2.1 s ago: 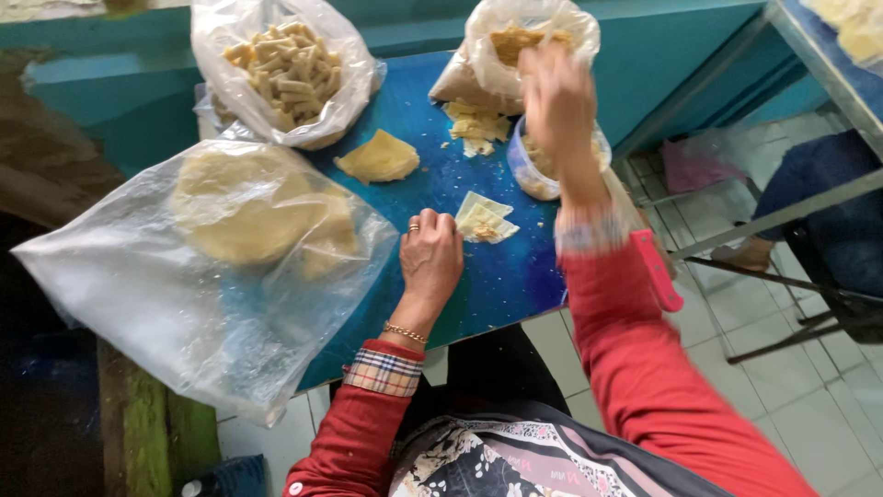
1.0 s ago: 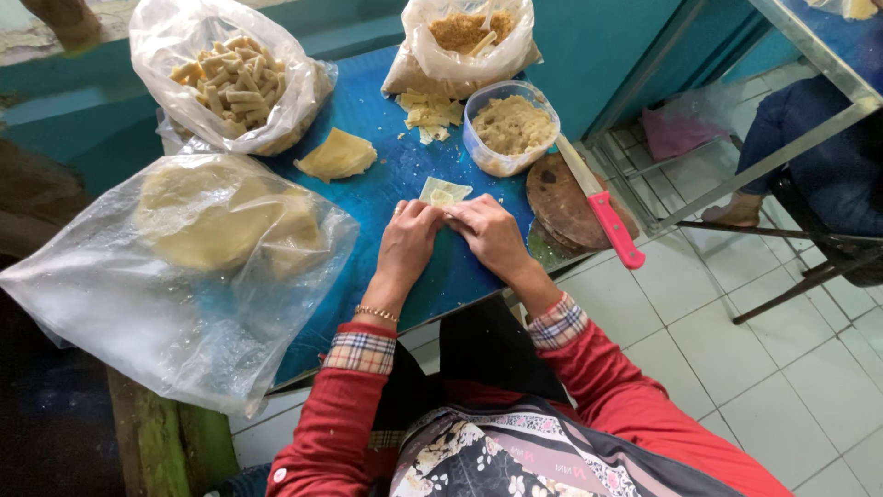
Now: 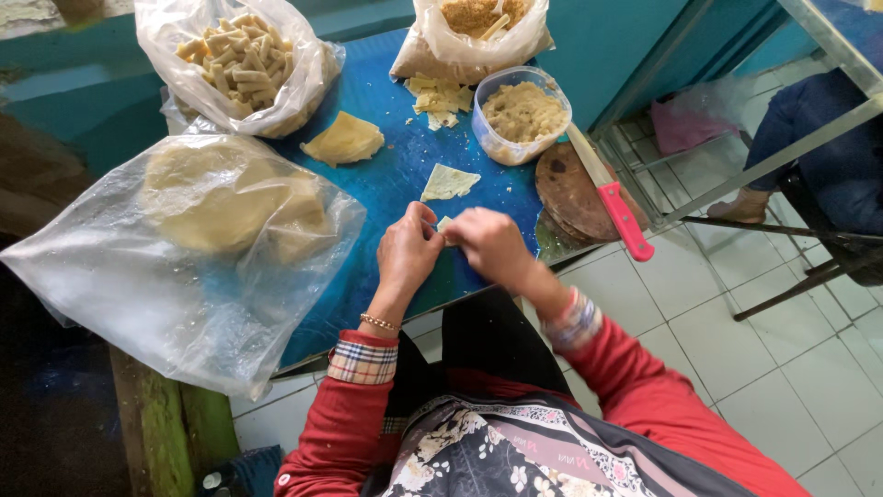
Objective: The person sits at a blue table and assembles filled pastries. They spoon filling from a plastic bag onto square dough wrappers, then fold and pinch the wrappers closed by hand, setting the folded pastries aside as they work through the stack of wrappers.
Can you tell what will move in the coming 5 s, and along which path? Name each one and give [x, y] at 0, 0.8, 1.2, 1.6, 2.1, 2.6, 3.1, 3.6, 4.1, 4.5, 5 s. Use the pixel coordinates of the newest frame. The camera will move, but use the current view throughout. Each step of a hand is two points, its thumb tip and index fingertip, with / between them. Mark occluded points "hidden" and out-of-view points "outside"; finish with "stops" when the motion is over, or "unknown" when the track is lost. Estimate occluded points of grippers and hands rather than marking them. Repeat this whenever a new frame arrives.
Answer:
square dough wrapper: [443, 226] [455, 240] [457, 241] [459, 234] [302, 23] [354, 180] hidden hidden hidden hidden hidden
small plastic spoon: [494, 26] [494, 26] [494, 26] [494, 26] [494, 26] [494, 26] [494, 26] [491, 23] [489, 21] [477, 16] [496, 23]
left hand: [438, 233]/[429, 221] [448, 246]/[444, 247] [448, 252]/[449, 248] [426, 235]/[431, 221] [434, 249]/[439, 237] [452, 261]/[453, 249] [456, 255]/[455, 247] [460, 254]/[460, 248] [443, 249]/[444, 246] [434, 236]/[437, 231] [442, 238]/[443, 234]
right hand: [451, 239]/[449, 232] [458, 251]/[458, 244] [461, 250]/[457, 239] [456, 254]/[459, 218] outside [438, 34]/[430, 33] [358, 154]/[369, 144] [505, 44]/[522, 28] [506, 20]/[509, 34] [482, 24]/[488, 25] [512, 22]/[507, 36]

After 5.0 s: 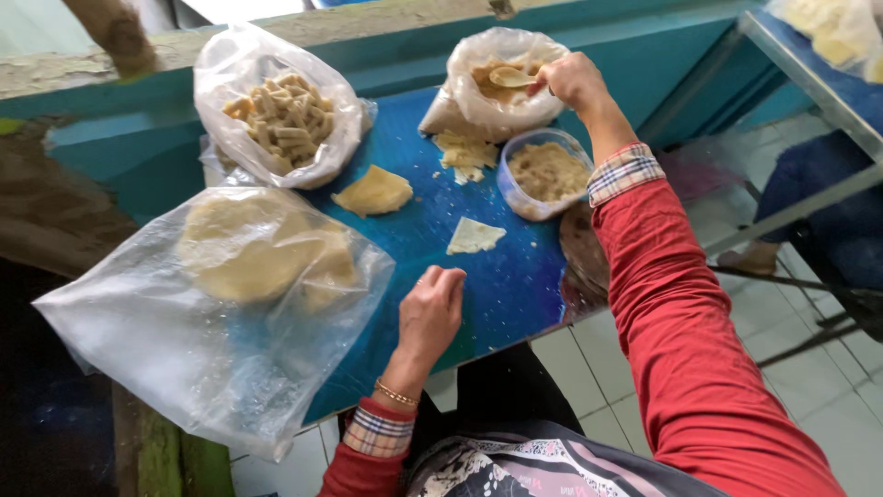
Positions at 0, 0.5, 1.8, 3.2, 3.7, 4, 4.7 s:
small plastic spoon: [516, 79] [487, 202] hidden hidden hidden hidden hidden
left hand: [461, 280]/[462, 276] [451, 240]/[455, 222] [453, 247]/[442, 246] [459, 230]/[456, 232] [450, 240]/[447, 243] [456, 242]/[447, 231] [465, 249]/[463, 247]
right hand: [530, 77]/[524, 89] [506, 196]/[510, 197] [535, 63]/[535, 58] [469, 241]/[465, 229] [459, 245]/[465, 236] [466, 253]/[464, 246] [479, 255]/[477, 241]

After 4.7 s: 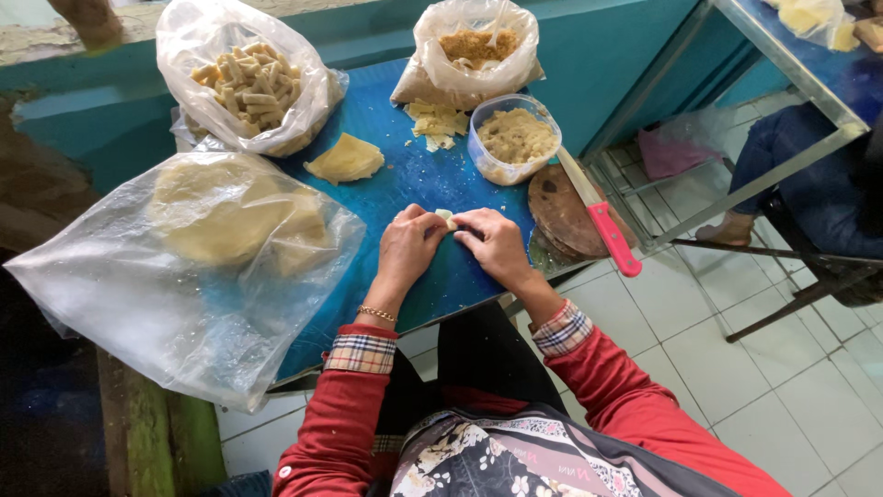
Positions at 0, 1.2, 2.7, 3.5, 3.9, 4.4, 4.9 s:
square dough wrapper: [446, 220] [441, 224] [373, 101] hidden hidden hidden hidden
square dough wrapper: hidden hidden hidden [378, 127] [413, 161] [416, 226] [425, 265]
left hand: [446, 228]/[443, 226] [437, 225]/[435, 227] [431, 225]/[433, 224] [428, 219]/[430, 210] [408, 183]/[410, 175] [408, 230]/[417, 225] [418, 262]/[420, 257]
right hand: [459, 233]/[457, 220] [445, 230]/[449, 224] [390, 98]/[380, 73] [378, 119]/[378, 124] [423, 157]/[419, 156] [425, 233]/[427, 223] [438, 260]/[434, 256]

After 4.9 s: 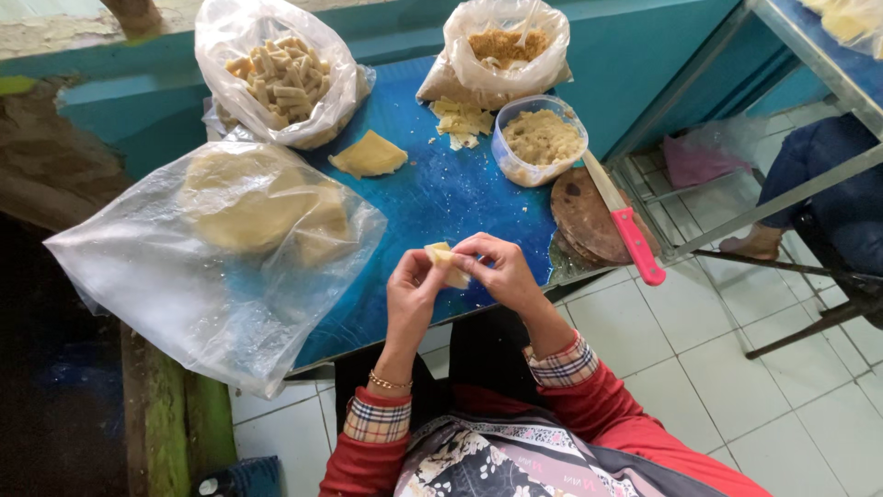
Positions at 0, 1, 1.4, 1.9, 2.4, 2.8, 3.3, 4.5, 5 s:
left hand: [440, 260]/[442, 256] [416, 264]/[426, 251] [430, 266]/[436, 258] [441, 273]/[438, 261] [436, 271]/[438, 266] [435, 267]/[442, 261] [435, 262]/[443, 264] [444, 275]/[447, 273] [448, 279]/[450, 275]
right hand: [460, 259]/[456, 255] [459, 239]/[454, 229] [452, 267]/[446, 254] [457, 268]/[453, 261] [475, 250]/[468, 247] [463, 270]/[452, 261] [453, 273]/[456, 257] [463, 270]/[463, 259] [461, 277]/[460, 267]

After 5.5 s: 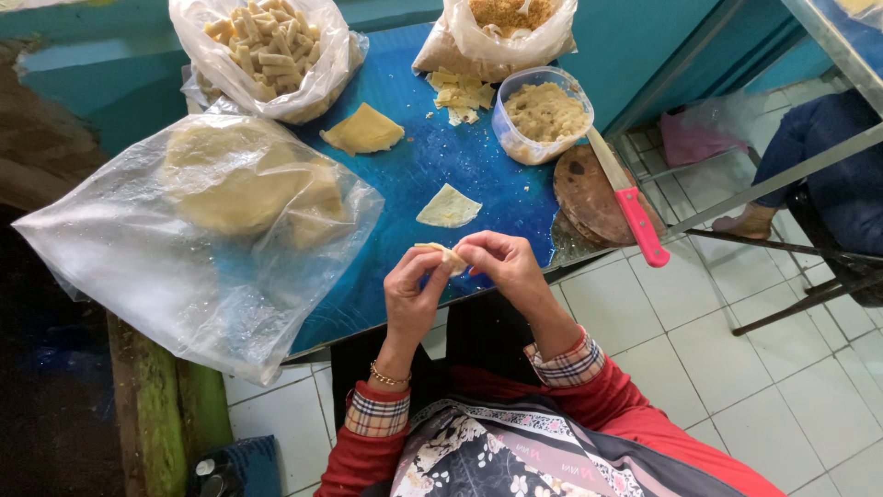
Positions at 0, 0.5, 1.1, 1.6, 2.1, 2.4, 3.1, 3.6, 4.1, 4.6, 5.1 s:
square dough wrapper: hidden hidden [463, 250] [478, 205] [454, 227] stops
square dough wrapper: hidden hidden hidden hidden hidden hidden hidden [478, 238] [457, 242] stops
square dough wrapper: [443, 257] [443, 256] [442, 259] [422, 253] [434, 253] [439, 243] [453, 259] [429, 251] [414, 247] [436, 250] [458, 260]
left hand: [451, 263]/[449, 260] [452, 268]/[451, 263] [421, 263]/[425, 258] [396, 260]/[397, 256] [419, 257]/[422, 250] [430, 256]/[436, 247] [440, 256]/[437, 250] [409, 253]/[402, 250] [397, 253]/[386, 249] [418, 258]/[410, 249] [445, 268]/[436, 251]
right hand: [465, 254]/[459, 251] [468, 254]/[462, 252] [479, 243]/[478, 240] [483, 212]/[488, 205] [461, 240]/[464, 225] [456, 256]/[456, 247] [468, 252]/[461, 248] [505, 223]/[495, 219] [463, 258]/[461, 248] [473, 252]/[466, 242] [476, 262]/[473, 258]

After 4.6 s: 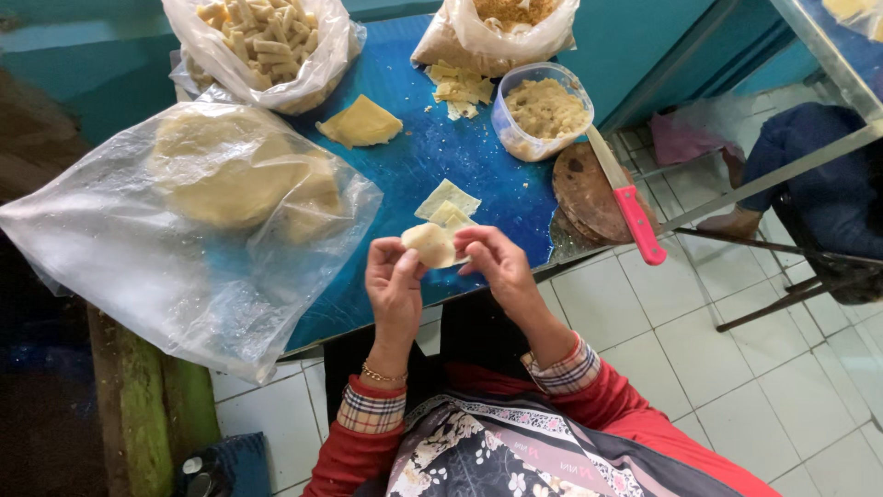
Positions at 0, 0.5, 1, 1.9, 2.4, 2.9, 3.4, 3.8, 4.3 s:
square dough wrapper: [430, 246] [453, 257] [452, 263] [468, 261] stops
left hand: [411, 254]/[403, 245] [438, 265]/[429, 247] [438, 268]/[436, 259] [441, 268]/[453, 253] stops
right hand: [467, 249]/[460, 239] [469, 259]/[466, 255] [462, 256]/[463, 250] [537, 155]/[537, 144] [497, 217]/[459, 206] [487, 190]/[444, 180] [489, 225]/[443, 225] [482, 203]/[436, 204] [494, 228]/[449, 207]

